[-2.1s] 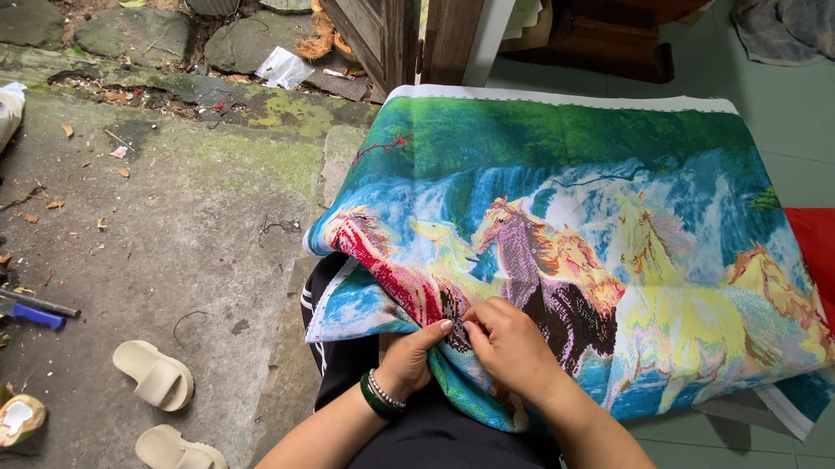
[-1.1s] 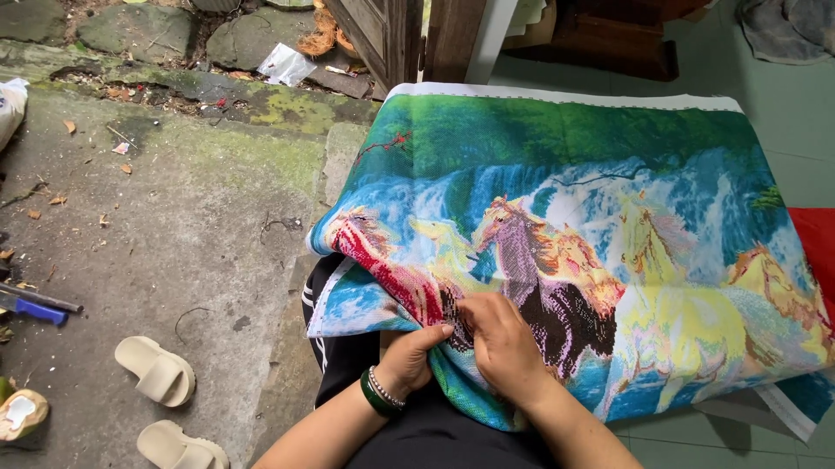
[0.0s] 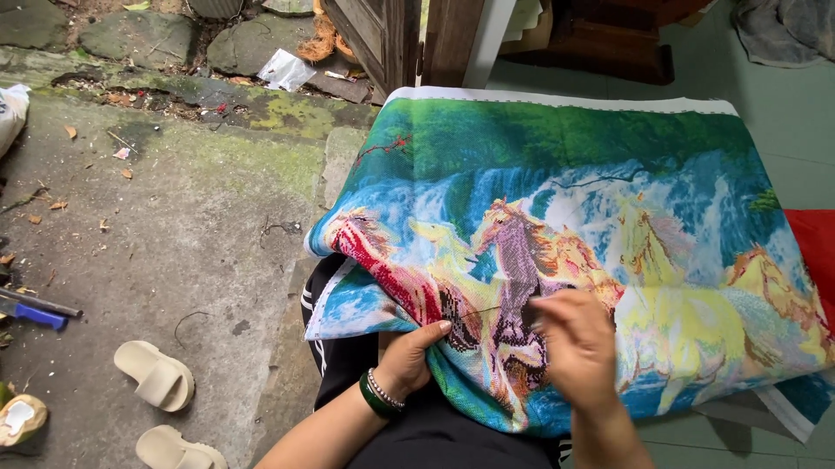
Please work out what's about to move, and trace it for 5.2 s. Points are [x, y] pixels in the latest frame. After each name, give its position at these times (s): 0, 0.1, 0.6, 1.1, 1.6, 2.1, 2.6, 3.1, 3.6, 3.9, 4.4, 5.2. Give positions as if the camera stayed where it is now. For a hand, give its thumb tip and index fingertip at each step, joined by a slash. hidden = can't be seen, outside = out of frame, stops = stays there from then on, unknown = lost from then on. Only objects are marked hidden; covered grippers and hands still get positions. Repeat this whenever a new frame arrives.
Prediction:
needle with dark thread: [524, 304] [489, 320] [461, 325] [459, 324] [458, 324] [459, 325] [447, 323] [567, 304] [525, 308] [462, 329] stops
right hand: [549, 319]/[538, 307] [502, 334]/[488, 320] [469, 329]/[462, 321] [466, 328]/[460, 323] [465, 325]/[465, 327] [465, 324]/[461, 328] [461, 326]/[446, 314] [633, 330]/[634, 329] [544, 320]/[538, 309] [469, 337]/[463, 331] [466, 329]/[462, 326] [467, 325]/[462, 328]

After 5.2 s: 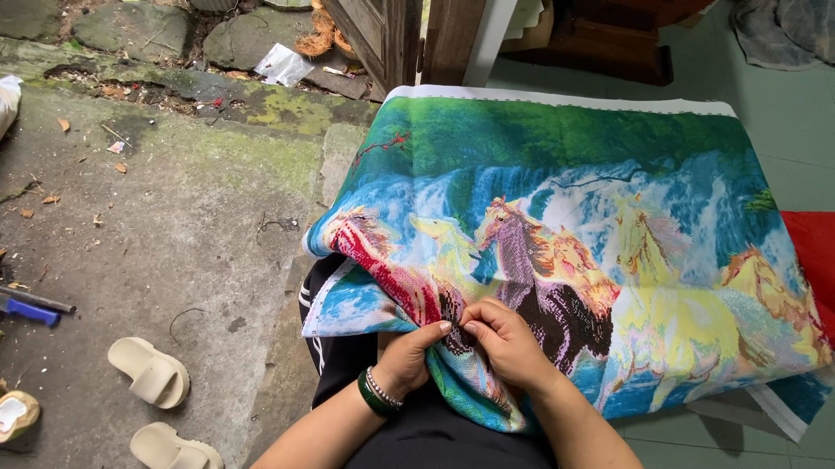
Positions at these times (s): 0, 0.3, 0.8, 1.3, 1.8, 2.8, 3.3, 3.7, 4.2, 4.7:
needle with dark thread: [458, 324] [455, 323] [440, 322] [606, 290] [460, 333] [460, 325] stops
right hand: [467, 323]/[461, 326] [462, 321]/[461, 323] [454, 330]/[438, 330] [665, 303]/[668, 309] [469, 339]/[462, 335] [473, 327]/[461, 324] [469, 326]/[461, 327] stops

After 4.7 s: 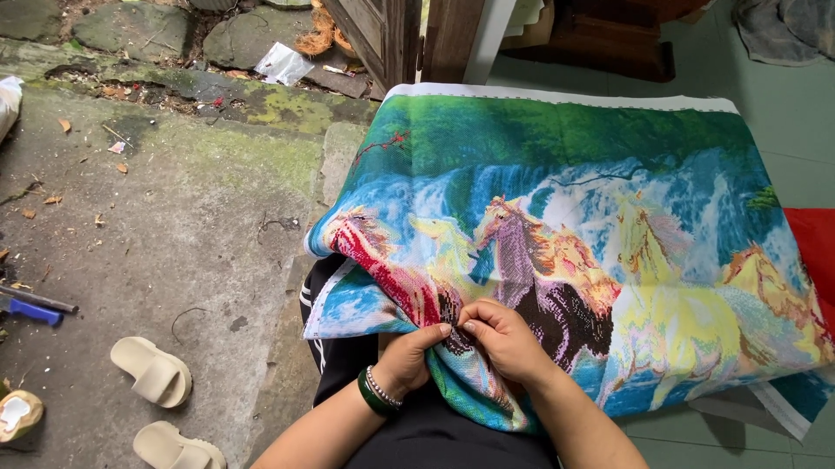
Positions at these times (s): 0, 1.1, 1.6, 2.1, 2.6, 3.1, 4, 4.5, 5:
needle with dark thread: [458, 326] [458, 327] [458, 328] [460, 322] [454, 347] [585, 311] [462, 324] stops
right hand: [464, 322]/[460, 328] [465, 323]/[461, 329] [464, 324]/[462, 331] [473, 324]/[462, 313] [485, 359]/[466, 353] [626, 318]/[630, 322] [469, 332]/[462, 325] stops

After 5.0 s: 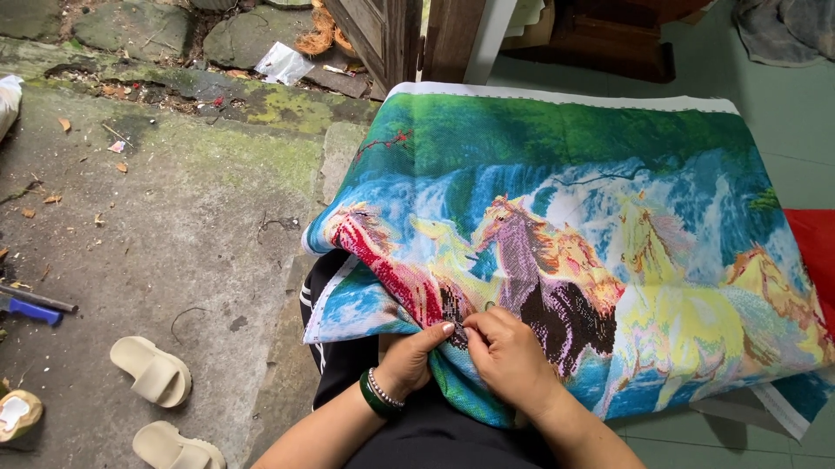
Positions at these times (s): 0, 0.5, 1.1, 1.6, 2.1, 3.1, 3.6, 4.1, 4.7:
needle with dark thread: [462, 324] [460, 326] [461, 329] [462, 330] [450, 322] [494, 318] [466, 326] stops
right hand: [467, 330]/[463, 325] [468, 329]/[462, 328] [468, 328]/[464, 332] [468, 328]/[466, 334] [460, 331]/[449, 325] [514, 332]/[498, 322] [473, 333]/[465, 326] [471, 332]/[465, 328] [472, 327]/[466, 329]

